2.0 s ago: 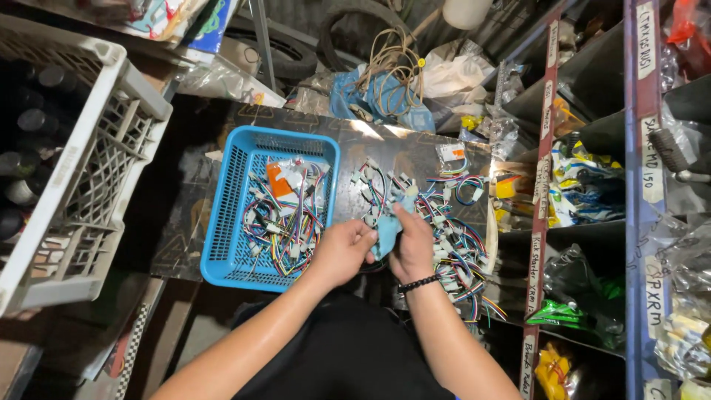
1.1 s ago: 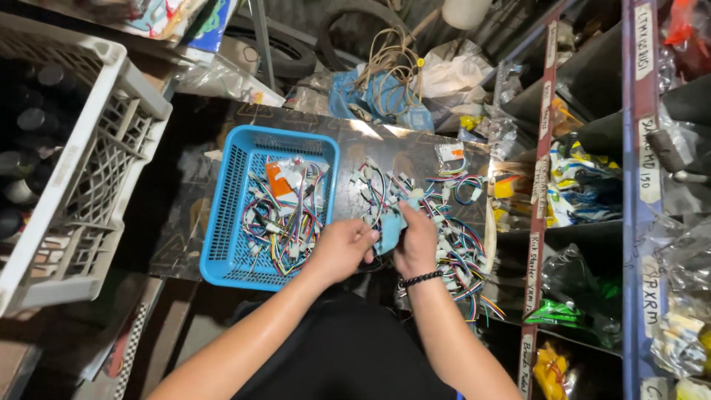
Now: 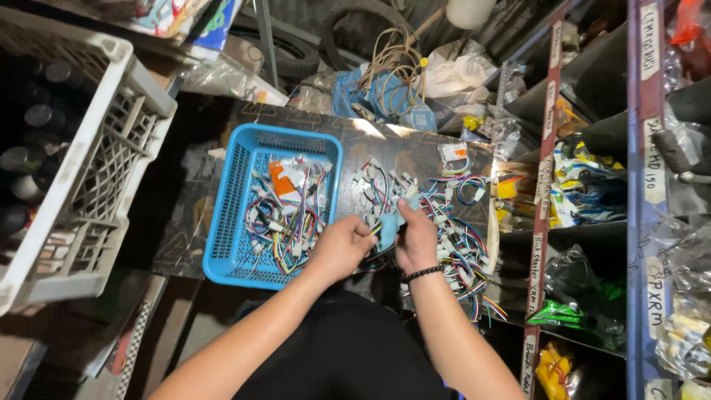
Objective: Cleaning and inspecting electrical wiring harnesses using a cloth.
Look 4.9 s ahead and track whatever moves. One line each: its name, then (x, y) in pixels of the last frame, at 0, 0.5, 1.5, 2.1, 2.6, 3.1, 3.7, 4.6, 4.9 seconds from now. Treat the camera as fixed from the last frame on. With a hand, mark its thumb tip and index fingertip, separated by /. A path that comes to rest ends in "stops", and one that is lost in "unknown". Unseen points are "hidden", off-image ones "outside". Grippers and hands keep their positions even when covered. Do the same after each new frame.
light blue cloth: (389, 228) (383, 229) (361, 232) (333, 232) (347, 212) (402, 224) (420, 235) (416, 241) (404, 229)
multicolored wire harness with white connectors: (373, 229) (367, 233) (344, 232) (310, 212) (300, 209) (294, 225) stops
multicolored wire harness with white connectors: hidden hidden hidden hidden hidden hidden (405, 232) (403, 234) (387, 224)
left hand: (370, 244)/(368, 240) (366, 244)/(363, 239) (346, 236)/(341, 234) (322, 240)/(305, 226) (336, 236)/(331, 227) (390, 242)/(386, 229) (404, 253)/(405, 233) (398, 240)/(403, 234) (386, 229)/(391, 226)
right hand: (400, 197)/(401, 205) (389, 206)/(393, 217) (370, 201)/(376, 220) (334, 209)/(334, 213) (348, 218)/(344, 220) (401, 228)/(395, 233) (428, 231)/(419, 233) (428, 232)/(419, 233) (410, 217)/(403, 220)

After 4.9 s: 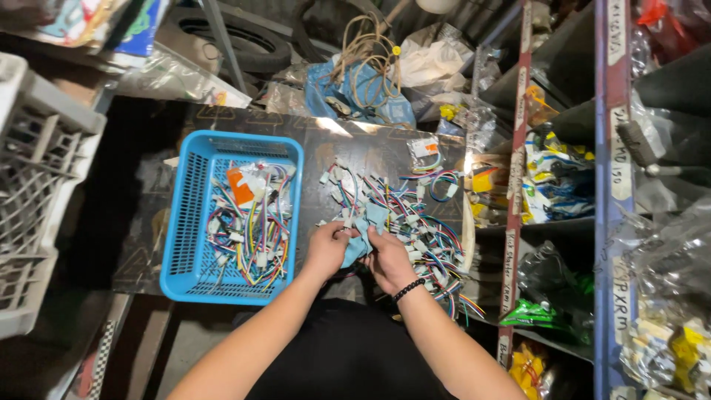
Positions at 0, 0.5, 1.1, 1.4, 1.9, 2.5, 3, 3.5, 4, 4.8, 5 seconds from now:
light blue cloth: (362, 236) (311, 237) (312, 231) (297, 236) (314, 257) (320, 248) (305, 262) (320, 252) (322, 249) (306, 257) (313, 235)
multicolored wire harness with white connectors: (348, 229) (295, 230) (293, 230) (296, 236) (301, 245) (298, 241) (294, 249) (288, 245) (305, 240) (299, 235) (306, 234)
left hand: (346, 235)/(354, 231) (291, 234)/(298, 233) (286, 237)/(294, 239) (296, 237)/(301, 242) (300, 250)/(304, 249) (297, 249)/(299, 244) (294, 256)/(296, 251) (286, 239)/(292, 245) (298, 240)/(304, 248) (300, 234)/(306, 230) (304, 237)/(308, 232)
right hand: (368, 222)/(361, 226) (333, 205)/(312, 225) (325, 213)/(323, 208) (310, 222)/(300, 226) (304, 240)/(305, 234) (341, 216)/(326, 232) (299, 236)/(299, 238) (333, 217)/(325, 221) (346, 209)/(325, 217) (305, 225)/(302, 234) (316, 219)/(309, 234)

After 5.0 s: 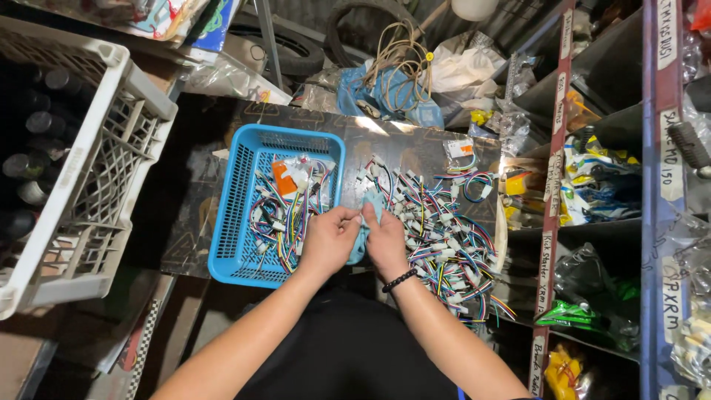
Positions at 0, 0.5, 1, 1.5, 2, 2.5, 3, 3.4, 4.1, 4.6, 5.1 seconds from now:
light blue cloth: (366, 221) (361, 231) (378, 223) (371, 236) (374, 237) (362, 235) (352, 247) (346, 252) (390, 258) (421, 254) (421, 245)
multicolored wire harness with white connectors: (359, 220) (354, 217) (360, 222) (362, 228) (362, 229) (350, 230) (339, 229) (314, 223) hidden hidden hidden
left hand: (357, 223)/(360, 218) (350, 218)/(354, 215) (351, 216)/(359, 217) (361, 231)/(365, 237) (365, 235)/(368, 241) (351, 233)/(353, 240) (339, 231)/(341, 241) (318, 224)/(315, 223) (388, 251)/(386, 245) (407, 248)/(404, 234) (407, 242)/(405, 228)
right hand: (369, 206)/(362, 221) (379, 203)/(365, 213) (402, 191)/(386, 197) (380, 207)/(372, 217) (380, 207)/(374, 215) (364, 214)/(362, 216) (351, 221)/(353, 226) (345, 225)/(343, 229) (396, 242)/(390, 246) (431, 242)/(424, 240) (430, 234)/(421, 234)

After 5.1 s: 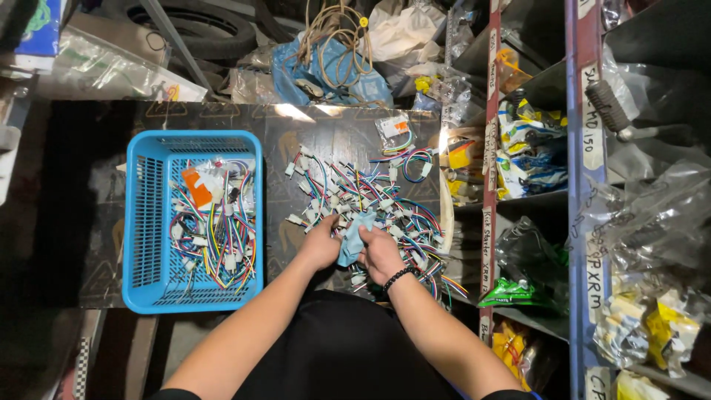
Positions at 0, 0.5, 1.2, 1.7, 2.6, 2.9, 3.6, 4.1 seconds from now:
light blue cloth: (353, 238) (346, 238) (300, 251) (291, 257) (293, 259) (301, 248) (291, 243) (299, 239)
multicolored wire harness with white connectors: (337, 224) (326, 226) (293, 238) (286, 237) (281, 248) (278, 253) (277, 244) (278, 244)
left hand: (339, 236)/(337, 219) (326, 230)/(323, 216) (286, 232)/(290, 226) (288, 238)/(289, 233) (275, 237)/(279, 238) (260, 229)/(273, 231) (271, 234)/(277, 224) (270, 236)/(279, 224)
right hand: (360, 225)/(354, 225) (355, 218)/(348, 218) (303, 230)/(297, 231) (295, 236)/(289, 232) (291, 240)/(292, 240) (316, 223)/(305, 230) (291, 218)/(283, 228) (310, 219)/(298, 225)

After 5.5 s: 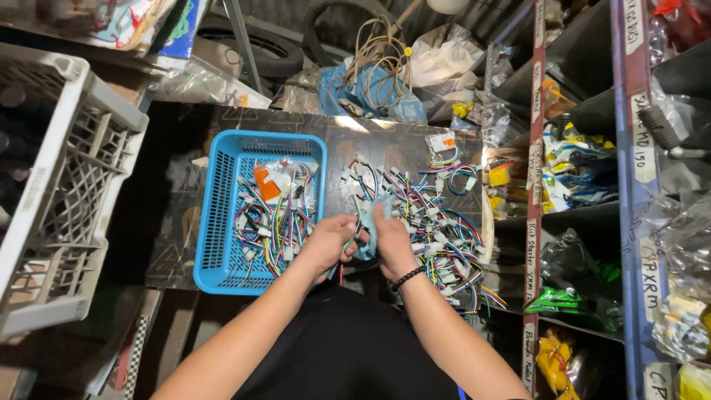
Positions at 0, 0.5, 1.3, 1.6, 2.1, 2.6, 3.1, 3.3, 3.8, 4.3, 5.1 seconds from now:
light blue cloth: (371, 228) (374, 216) (371, 220) (381, 215) (369, 227) (367, 227) (376, 223) (365, 224) (369, 224) (368, 229) (346, 250)
multicolored wire harness with white connectors: (355, 233) (353, 238) (349, 242) (351, 232) (352, 218) (349, 209) (356, 216) (355, 215) (358, 218) (348, 225) (340, 218)
left hand: (352, 223)/(360, 217) (352, 226)/(358, 224) (352, 231)/(353, 221) (349, 232)/(346, 224) (341, 211)/(350, 204) (338, 211)/(341, 197) (351, 219)/(354, 205) (355, 221)/(359, 208) (355, 221)/(353, 211) (340, 210)/(342, 203) (343, 217)/(337, 204)
right hand: (383, 203)/(370, 221) (367, 209)/(360, 235) (344, 226)/(350, 229) (365, 212)/(369, 212) (382, 210)/(367, 212) (379, 209)/(373, 197) (390, 204)/(381, 205) (375, 206)/(368, 204) (381, 206)/(370, 204) (392, 200)/(380, 207) (348, 234)/(346, 245)

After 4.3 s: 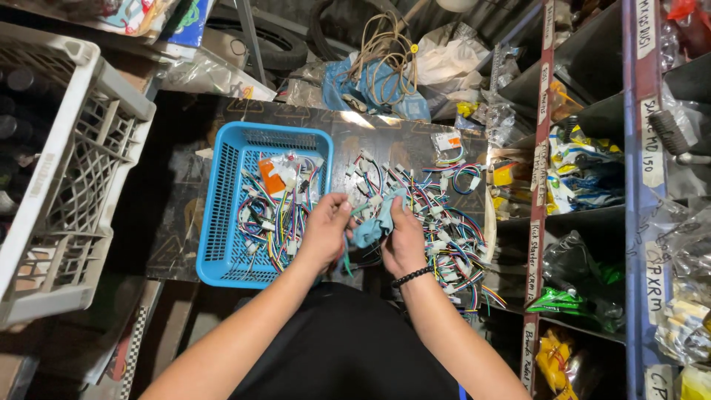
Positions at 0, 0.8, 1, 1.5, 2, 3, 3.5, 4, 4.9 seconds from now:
light blue cloth: (374, 223) (351, 244) (348, 243) (356, 230) (345, 248) (362, 236) (368, 227) (358, 228) (373, 222)
multicolored wire harness with white connectors: (353, 219) (346, 212) (343, 211) (340, 208) (335, 210) (339, 200) (333, 204) (344, 207) (341, 215)
left hand: (346, 204)/(348, 197) (349, 211)/(343, 198) (349, 212)/(339, 199) (346, 209)/(336, 201) (336, 204)/(329, 195) (344, 201)/(338, 194) (339, 201)/(338, 191) (346, 206)/(345, 195) (339, 213)/(338, 205)
right hand: (399, 195)/(387, 202) (354, 228)/(351, 239) (343, 238)/(346, 244) (346, 230)/(352, 206) (340, 237)/(344, 239) (361, 213)/(360, 210) (377, 204)/(378, 203) (347, 227)/(355, 211) (376, 215)/(374, 216)

